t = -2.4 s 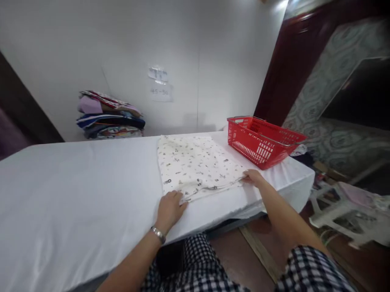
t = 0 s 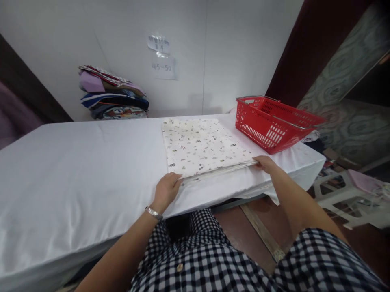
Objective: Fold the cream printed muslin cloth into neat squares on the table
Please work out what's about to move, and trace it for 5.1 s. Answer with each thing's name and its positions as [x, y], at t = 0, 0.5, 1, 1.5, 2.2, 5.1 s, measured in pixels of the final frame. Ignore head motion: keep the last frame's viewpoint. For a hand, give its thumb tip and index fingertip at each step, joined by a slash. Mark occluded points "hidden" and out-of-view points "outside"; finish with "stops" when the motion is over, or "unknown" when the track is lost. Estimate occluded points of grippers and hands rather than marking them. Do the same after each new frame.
left hand: [181, 180]/[183, 178] [188, 179]/[195, 174] [196, 176]/[196, 178] [196, 175]/[196, 177] [196, 177]/[196, 179] [170, 185]/[171, 180]
right hand: [251, 160]/[252, 160] [244, 165]/[239, 160] [236, 169]/[231, 169] [239, 168]/[234, 170] [241, 169]/[239, 170] [250, 166]/[252, 168]

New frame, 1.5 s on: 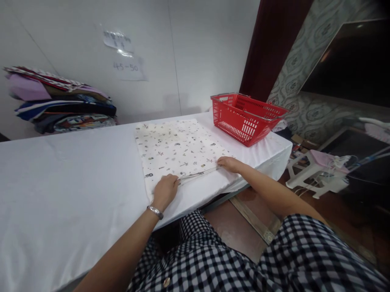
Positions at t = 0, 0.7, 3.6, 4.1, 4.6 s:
cream printed muslin cloth: [177, 148] [178, 149] [177, 151] [175, 151] [143, 178]
left hand: [178, 180]/[178, 182] [178, 183]/[179, 184] [148, 198]/[150, 191] [153, 186]/[152, 190] [57, 187]/[57, 193]
right hand: [221, 165]/[217, 168] [223, 166]/[221, 167] [232, 161]/[233, 163] [229, 157]/[230, 157] [163, 225]/[159, 216]

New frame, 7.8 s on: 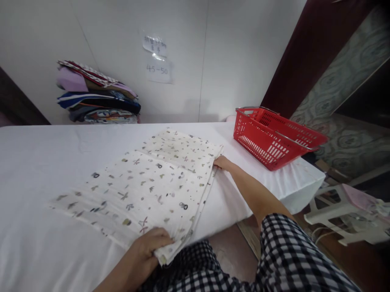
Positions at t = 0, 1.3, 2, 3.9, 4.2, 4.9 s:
cream printed muslin cloth: [161, 174] [158, 181] [157, 181] [152, 190] [134, 213] [88, 52]
left hand: [167, 249]/[175, 257] [160, 261]/[179, 258] [159, 262]/[179, 255] unknown
right hand: [212, 164]/[214, 165] [205, 186]/[208, 189] [205, 194]/[208, 198] [221, 176]/[224, 177] [233, 188]/[229, 181] [230, 61]/[232, 53]

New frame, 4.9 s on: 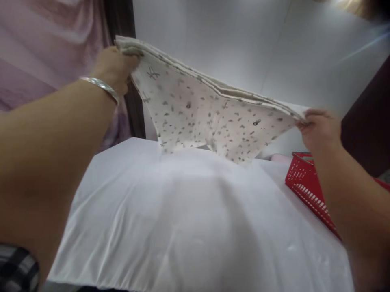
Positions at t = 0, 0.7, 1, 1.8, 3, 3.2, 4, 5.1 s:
cream printed muslin cloth: [207, 114] [202, 189] [204, 193] [206, 193] [204, 193] stops
left hand: [140, 60]/[135, 55] [137, 209]/[141, 204] [129, 217]/[137, 211] [207, 226]/[208, 226] [204, 224]/[209, 225] [208, 227]/[213, 225] [212, 229]/[212, 227] [212, 221]/[214, 220]
right hand: [303, 118]/[307, 114] [271, 236]/[266, 234] [271, 241]/[267, 240] [229, 230]/[225, 226] [229, 232]/[226, 229] [230, 230]/[226, 227] [230, 229]/[226, 224] [229, 231]/[223, 225]

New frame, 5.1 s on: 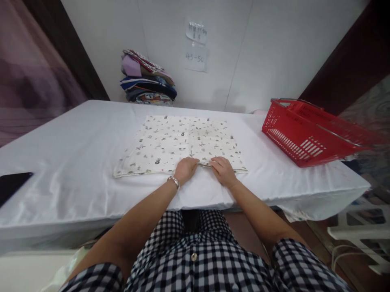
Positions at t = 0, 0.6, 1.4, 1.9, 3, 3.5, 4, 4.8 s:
left hand: [197, 164]/[199, 164] [197, 164]/[198, 162] [199, 171]/[201, 170] [198, 171]/[202, 171] [198, 171]/[201, 170] [198, 171]/[201, 171] [198, 174]/[201, 175] [197, 174]/[201, 175]
right hand: [212, 168]/[207, 165] [206, 167]/[203, 169] [208, 172]/[204, 173] [252, 175]/[249, 173] [250, 171]/[246, 169] [245, 167]/[247, 171] [249, 173]/[248, 173] [233, 148]/[236, 148]

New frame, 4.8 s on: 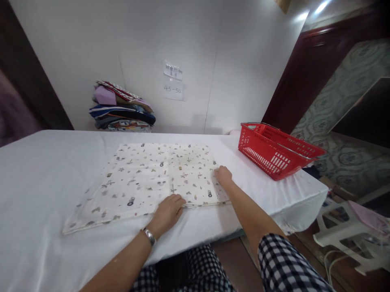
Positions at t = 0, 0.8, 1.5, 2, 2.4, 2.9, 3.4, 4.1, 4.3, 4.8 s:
cream printed muslin cloth: [163, 175] [162, 176] [163, 175] [168, 178] stops
left hand: [180, 207]/[185, 208] [180, 207]/[185, 208] [179, 207]/[184, 209] [183, 211]/[185, 209] [183, 207]/[182, 203] [136, 216]/[143, 209] [159, 215]/[161, 215] [155, 218]/[157, 219] [156, 215]/[159, 215] [155, 215]/[158, 216]
right hand: [216, 171]/[219, 170] [212, 165]/[216, 168] [214, 160]/[216, 157] [204, 173]/[203, 168] [189, 206]/[183, 202] [186, 204]/[182, 202] [186, 204]/[181, 201] [183, 206]/[178, 203] [181, 210]/[177, 201] [176, 208]/[174, 207]

